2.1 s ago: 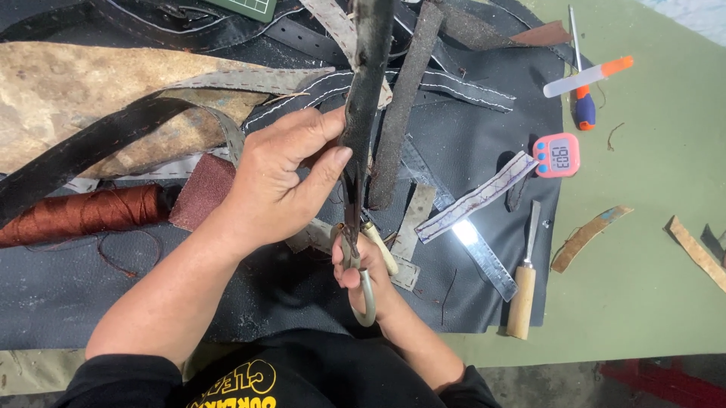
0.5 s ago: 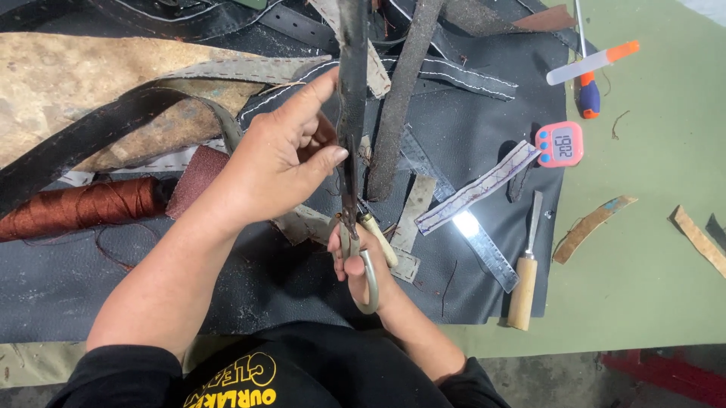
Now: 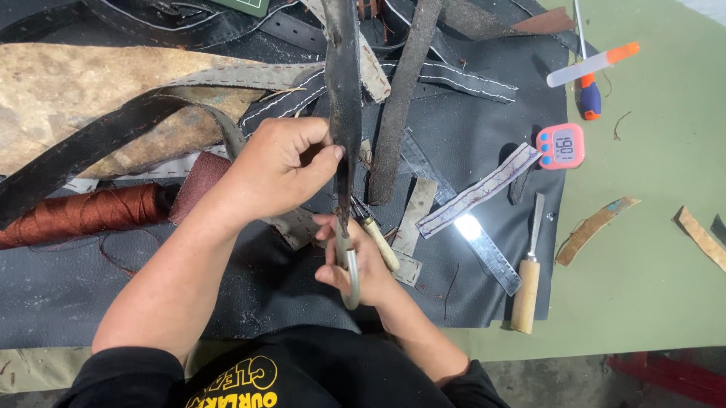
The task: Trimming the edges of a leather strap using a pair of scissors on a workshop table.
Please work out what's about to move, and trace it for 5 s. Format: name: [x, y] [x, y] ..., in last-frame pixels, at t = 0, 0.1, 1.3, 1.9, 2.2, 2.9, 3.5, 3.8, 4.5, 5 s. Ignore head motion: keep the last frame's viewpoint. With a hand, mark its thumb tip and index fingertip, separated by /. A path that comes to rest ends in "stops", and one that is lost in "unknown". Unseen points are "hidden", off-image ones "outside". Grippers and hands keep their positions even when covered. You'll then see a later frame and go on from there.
large metal scissors: [344, 230] [339, 230] [346, 238] [343, 242] [350, 239] [355, 235] [356, 234] [354, 232] [358, 234] [350, 236]
black leather strap with ragged edge: [344, 102] [344, 102] [324, 106] [328, 115] [338, 118] [346, 117] [346, 118] [354, 119] [365, 121] [343, 122]
left hand: [335, 143]/[323, 169] [335, 141]/[321, 166] [325, 132]/[322, 158] [316, 146]/[310, 167] [325, 141]/[318, 163] [335, 149]/[324, 169] [339, 149]/[322, 171] [345, 145]/[337, 166] [352, 160]/[350, 155] [331, 145]/[326, 165]
right hand: [315, 276]/[320, 220] [317, 290]/[317, 217] [343, 282]/[327, 249] [351, 309]/[319, 228] [363, 307]/[321, 224] [364, 301]/[326, 222] [365, 295]/[325, 223] [356, 272]/[328, 237] [361, 267]/[331, 238] [354, 288]/[322, 227]

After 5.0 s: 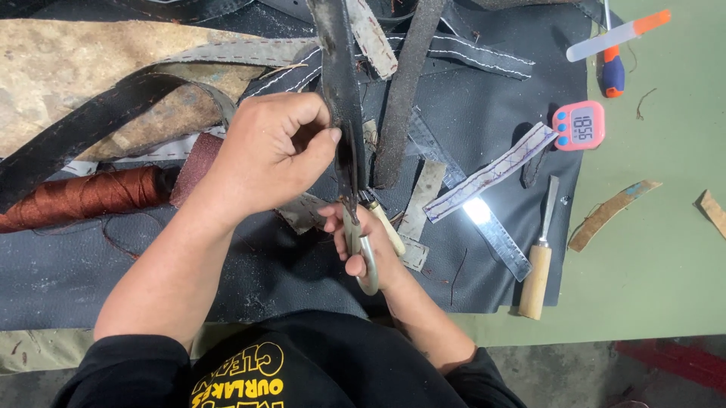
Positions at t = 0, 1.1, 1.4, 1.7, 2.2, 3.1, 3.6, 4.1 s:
black leather strap with ragged edge: [343, 100] [347, 103] [340, 104] [340, 105] [351, 104] [361, 108] [357, 109] [341, 107]
left hand: [331, 125]/[325, 147] [340, 131]/[339, 152] [334, 122]/[317, 139] [330, 140]/[307, 152] [333, 128]/[320, 136] [348, 148]/[328, 159] [349, 149]/[341, 169] [331, 126]/[324, 153]
right hand: [357, 275]/[325, 212] [351, 280]/[326, 210] [348, 271]/[321, 209] [364, 270]/[321, 214] [374, 274]/[323, 206] [377, 267]/[341, 240] [357, 256]/[337, 242] [371, 279]/[325, 219]

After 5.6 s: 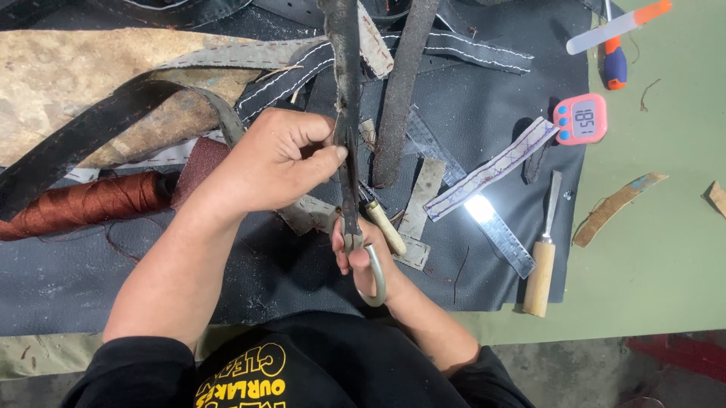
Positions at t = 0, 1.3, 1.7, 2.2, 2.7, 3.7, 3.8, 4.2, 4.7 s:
large metal scissors: [354, 232] [362, 230] [363, 233] [359, 226] [351, 226] [359, 230] [358, 230] [361, 226] [372, 221]
black leather strap with ragged edge: [347, 116] [355, 118] [361, 123] [352, 121] [332, 120] [348, 136] [348, 137] [356, 135] [381, 135]
left hand: [334, 147]/[323, 174] [340, 138]/[327, 170] [348, 143]/[326, 171] [341, 141]/[320, 166] [323, 121]/[308, 149] [337, 135]/[321, 157] [337, 137]/[322, 160] [344, 135]/[334, 158] [373, 182]/[362, 184]
right hand: [361, 260]/[332, 248] [375, 298]/[329, 210] [376, 279]/[337, 238] [355, 243]/[339, 237] [333, 261]/[331, 213] [376, 273]/[335, 241] [372, 266]/[338, 244] [357, 246]/[340, 240] [356, 244]/[348, 225]

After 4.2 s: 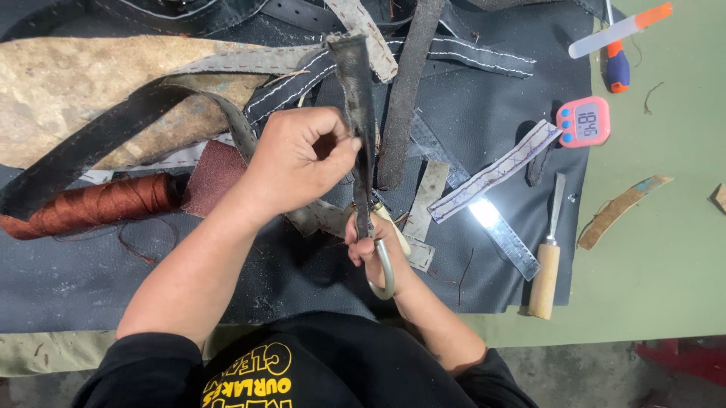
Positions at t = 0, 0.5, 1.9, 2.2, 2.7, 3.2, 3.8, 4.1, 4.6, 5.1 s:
black leather strap with ragged edge: [363, 136] [387, 137] [354, 139] [357, 148] [360, 152] [358, 153] [345, 152] [339, 156] [339, 160] [357, 184]
left hand: [352, 136]/[342, 159] [379, 183]/[369, 184] [345, 129]/[336, 148] [344, 138]/[336, 157] [347, 139]/[331, 168] [347, 140]/[329, 169] [329, 119]/[314, 150] [324, 117]/[303, 151] [320, 120]/[304, 158] [341, 149]/[322, 177]
right hand: [363, 246]/[346, 241] [362, 243]/[354, 226] [355, 290]/[326, 209] [384, 291]/[330, 213] [381, 275]/[343, 238] [364, 251]/[341, 243] [362, 259]/[335, 235] [358, 261]/[331, 232] [373, 281]/[330, 227] [388, 291]/[331, 225]

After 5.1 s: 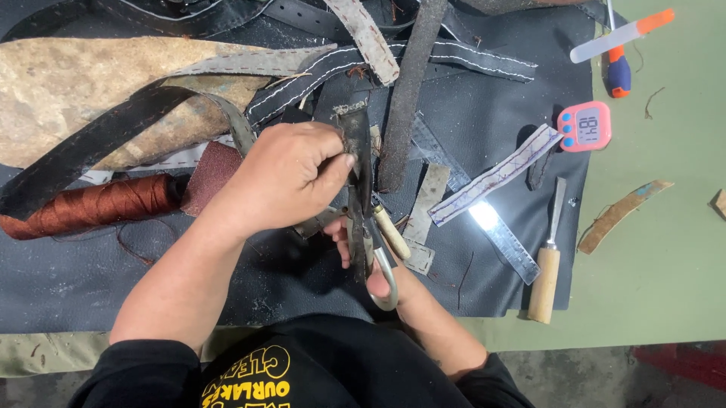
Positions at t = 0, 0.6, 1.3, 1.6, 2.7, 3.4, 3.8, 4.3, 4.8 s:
black leather strap with ragged edge: [358, 187] [351, 184] [346, 180] [348, 181] [361, 196] [358, 195] [354, 194] [360, 201] [359, 206]
left hand: [343, 152]/[324, 180] [336, 151]/[319, 182] [336, 129]/[308, 168] [335, 132]/[314, 172] [349, 157]/[334, 188] [347, 128]/[340, 149] [339, 128]/[339, 146] [345, 148]/[347, 165] [346, 154]/[350, 169]
right hand: [388, 294]/[331, 227] [368, 264]/[340, 254] [354, 260]/[337, 244] [370, 287]/[334, 231] [354, 246]/[336, 256] [359, 262]/[332, 233] [359, 270]/[331, 229] [369, 279]/[330, 225] [374, 285]/[338, 260]

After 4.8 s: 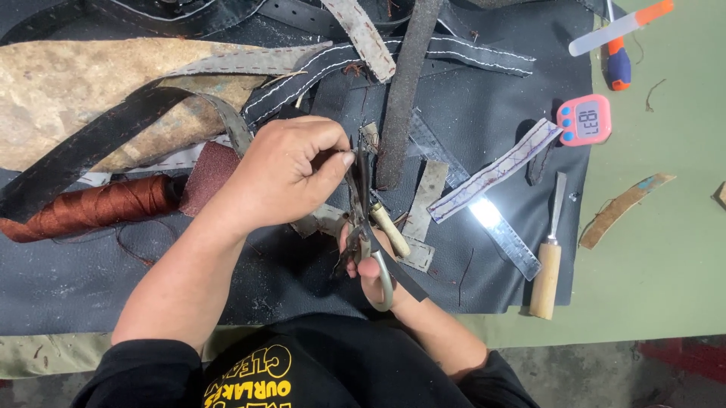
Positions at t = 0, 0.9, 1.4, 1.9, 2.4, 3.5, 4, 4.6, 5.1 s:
large metal scissors: [364, 235] [369, 235] [368, 233] [368, 233] [365, 232] [370, 235] [359, 228] [335, 256] [328, 278]
black leather strap with ragged edge: [356, 202] [362, 206] [362, 208] [359, 209] [358, 212] [359, 227] [352, 232] [307, 253] [306, 295]
left hand: [341, 150]/[346, 165] [351, 163]/[350, 178] [348, 164]/[347, 181] [349, 169]/[344, 184] [349, 169]/[347, 185] [356, 180]/[355, 193] [345, 177]/[352, 192] [312, 208]/[303, 218] [314, 255]/[295, 259]
right hand: [374, 282]/[338, 257] [376, 258]/[338, 248] [360, 242]/[345, 243] [397, 286]/[338, 218] [370, 263]/[340, 245] [384, 267]/[338, 241] [362, 255]/[336, 240] [337, 330]/[312, 233] [334, 330]/[312, 285]

